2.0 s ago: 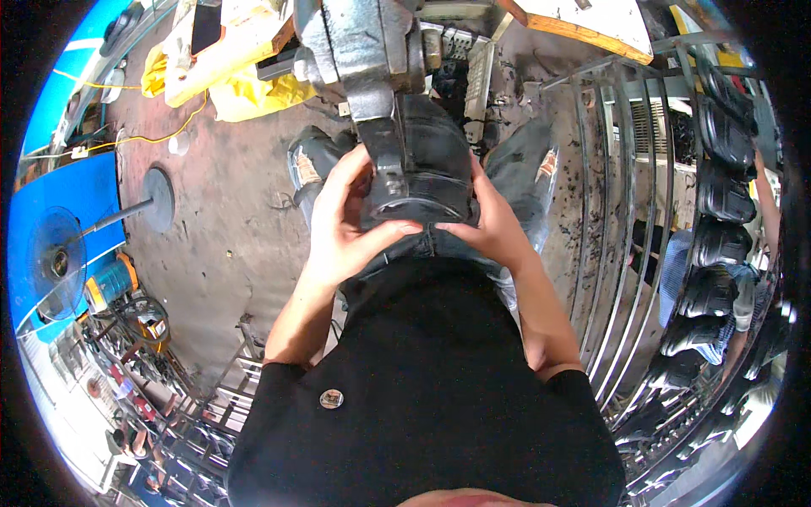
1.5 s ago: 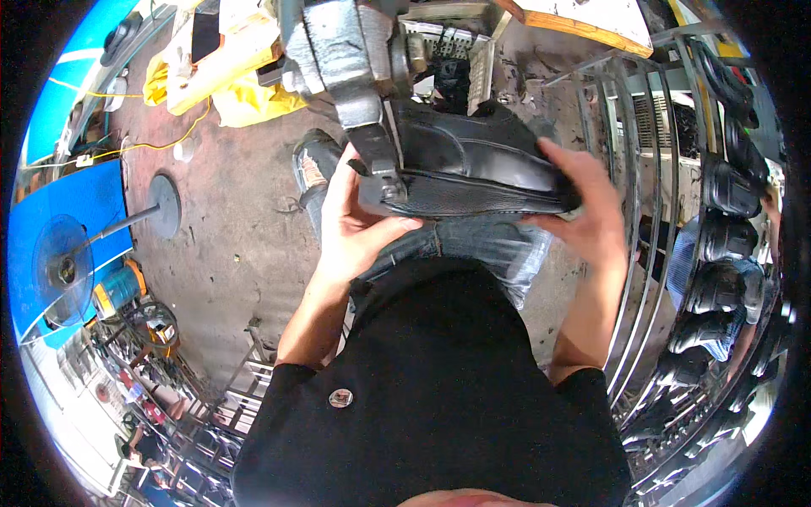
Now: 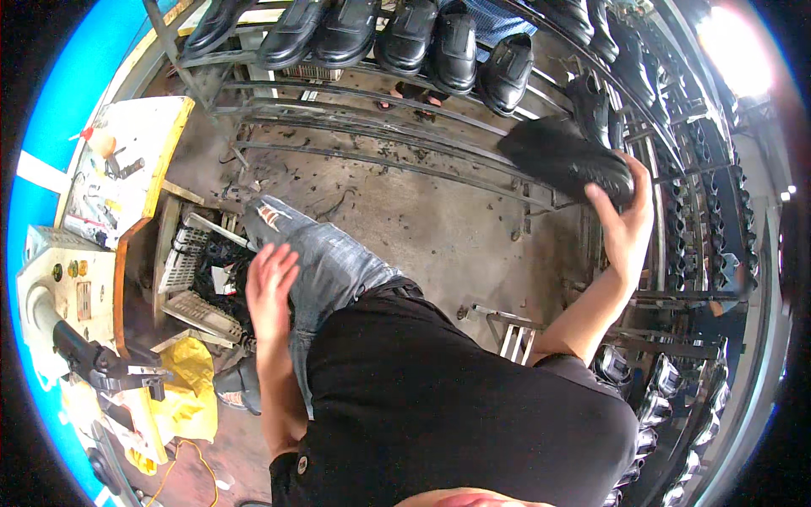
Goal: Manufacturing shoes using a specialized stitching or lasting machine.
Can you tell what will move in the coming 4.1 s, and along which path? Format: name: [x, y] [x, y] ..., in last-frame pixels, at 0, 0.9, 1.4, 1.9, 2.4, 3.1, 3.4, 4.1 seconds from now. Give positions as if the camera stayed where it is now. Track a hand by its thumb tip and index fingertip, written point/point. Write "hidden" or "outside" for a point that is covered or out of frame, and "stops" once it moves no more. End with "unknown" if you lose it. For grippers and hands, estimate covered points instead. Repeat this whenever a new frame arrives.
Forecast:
black leather slip-on shoe: [566, 161] [552, 97] hidden hidden hidden hidden hidden hidden
black leather slip-on shoe: [589, 104] [592, 125] [351, 204] [223, 284] [193, 364] [190, 355] [193, 358] [209, 289]
left hand: [272, 266]/[270, 246] [257, 302]/[258, 292] [279, 306]/[244, 280] [233, 363]/[189, 352] [222, 422]/[193, 420] [204, 366]/[160, 360] [208, 366]/[179, 361] [210, 378]/[184, 371]
right hand: [590, 186]/[619, 156] [592, 166]/[597, 149] [428, 218]/[431, 178] [274, 181]/[252, 172] [221, 294]/[189, 260] [205, 358]/[169, 338] [224, 360]/[177, 333] [265, 233]/[207, 204]

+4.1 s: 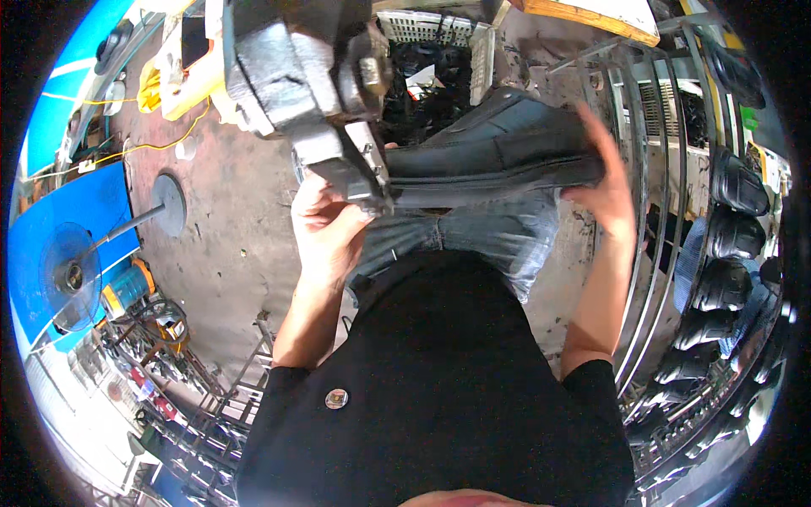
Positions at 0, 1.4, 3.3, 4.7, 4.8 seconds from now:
black leather slip-on shoe: [494, 155] [525, 145] [424, 163] [600, 248] [650, 386]
left hand: [375, 208]/[355, 152] [363, 195]/[339, 142] [417, 232]/[373, 148] [426, 167]/[426, 140] [415, 178]/[415, 149]
right hand: [561, 197]/[580, 110] [603, 207]/[650, 115] [441, 224]/[451, 156] [617, 349]/[645, 330] [624, 441]/[633, 434]

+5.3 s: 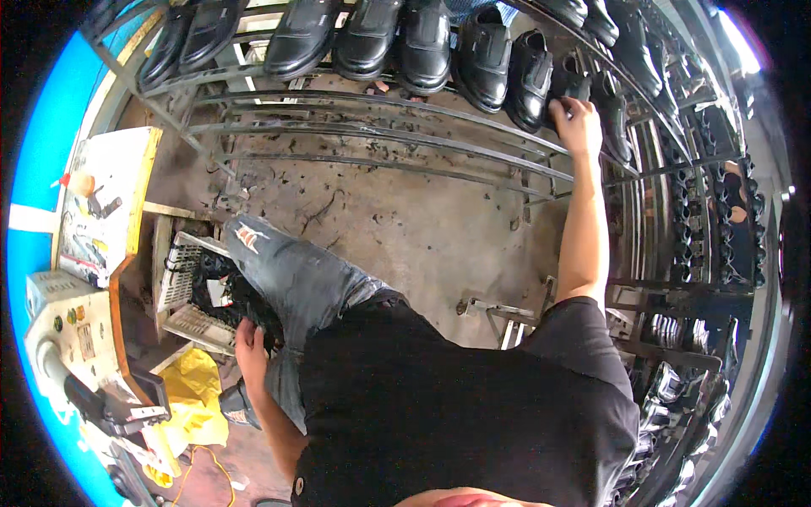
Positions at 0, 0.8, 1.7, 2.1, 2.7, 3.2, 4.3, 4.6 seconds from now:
black leather slip-on shoe: [570, 86] [592, 120] hidden hidden hidden hidden hidden hidden
black leather slip-on shoe: [613, 117] [560, 228] [176, 340] [158, 345] [165, 380] [172, 409] [192, 393] [193, 357]
left hand: [259, 330]/[248, 319] [262, 316]/[252, 302] [209, 393]/[166, 374] [212, 390]/[168, 372] [210, 434]/[186, 413] [208, 451]/[184, 458] [209, 398]/[180, 391] [206, 400]/[180, 388]
right hand: [557, 103]/[569, 101] [533, 222]/[541, 230] [243, 214]/[228, 182] [206, 221]/[190, 168] [195, 307]/[161, 258] [204, 353]/[169, 323] [239, 365]/[180, 334] [260, 311]/[210, 284]

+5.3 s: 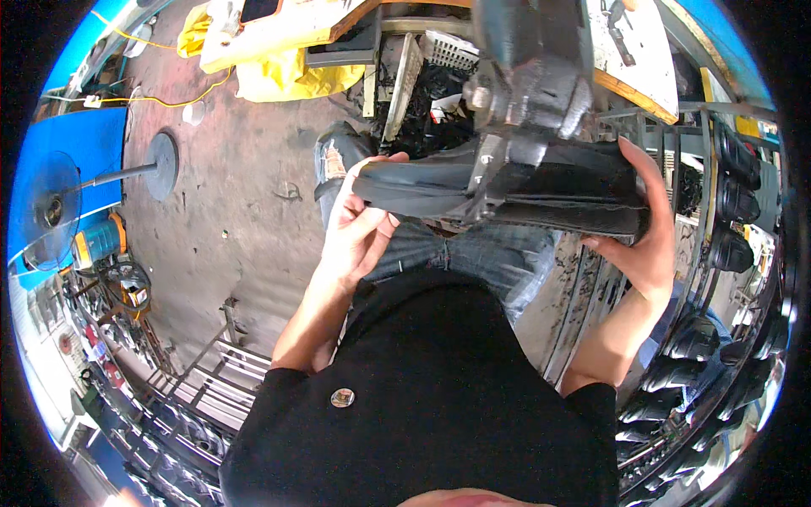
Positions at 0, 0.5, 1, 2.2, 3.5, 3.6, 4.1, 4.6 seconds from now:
black leather slip-on shoe: [507, 188] [412, 176] [474, 194] [461, 193] [466, 186] [464, 188] [468, 188] [492, 193]
left hand: [383, 210]/[381, 157] [308, 226]/[258, 161] [389, 212]/[352, 121] [352, 191]/[318, 123] [449, 245]/[431, 154] [452, 250]/[433, 153] [455, 255]/[448, 173] [450, 240]/[436, 158]
right hand: [592, 238]/[620, 146] [482, 237]/[506, 140] [538, 259]/[582, 184] [510, 259]/[562, 176] [458, 245]/[510, 163] [458, 246]/[502, 174] [466, 250]/[496, 182] [521, 256]/[551, 187]

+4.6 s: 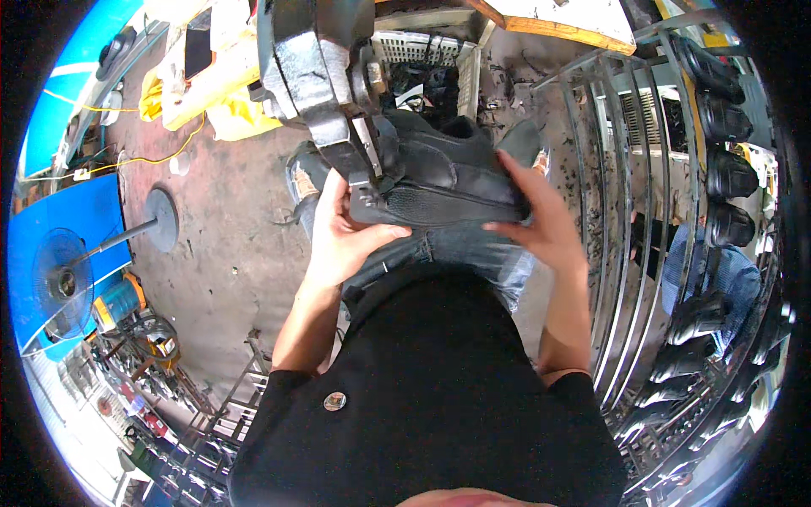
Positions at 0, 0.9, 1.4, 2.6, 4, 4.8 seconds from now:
black leather slip-on shoe: [441, 175] [445, 188] [464, 200] [397, 180] [626, 466] hidden
left hand: [406, 231]/[372, 157] [337, 173]/[392, 151] [399, 187]/[442, 193] [378, 203]/[367, 153] [417, 171]/[419, 169] [365, 202]/[358, 200]
right hand: [494, 232]/[504, 152] [526, 208]/[524, 156] [517, 228]/[507, 218] [408, 200]/[397, 143] [605, 468]/[614, 480] outside

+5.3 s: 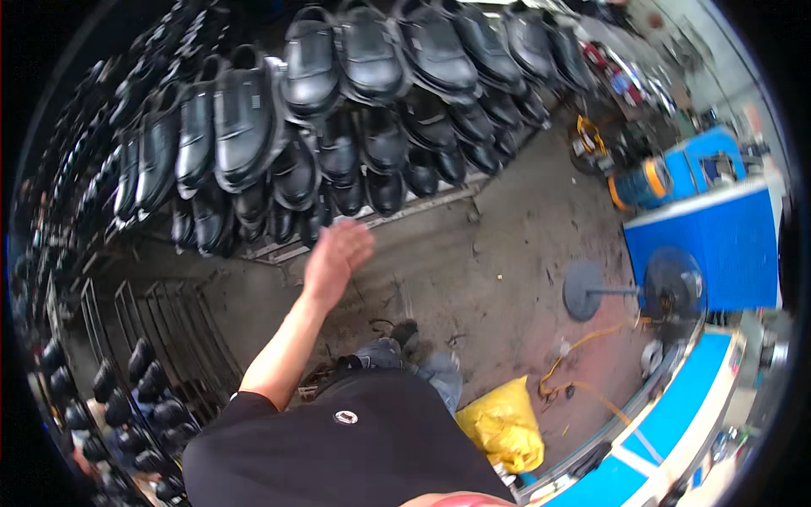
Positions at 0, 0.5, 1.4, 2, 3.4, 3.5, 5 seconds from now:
metal rack loaded with black shoes: [355, 133] [306, 104] [310, 140] [298, 155] [193, 297] [166, 306] outside
left hand: [324, 233]/[352, 224] [256, 149]/[234, 131] [213, 200]/[223, 154] [245, 217]/[231, 198] [203, 463]/[199, 459] [198, 477]/[194, 471] [410, 401]/[405, 402]
right hand: [531, 396]/[526, 401] [624, 139]/[607, 135] [495, 10]/[482, 15] outside [315, 25]/[304, 31] [304, 26]/[294, 32] outside

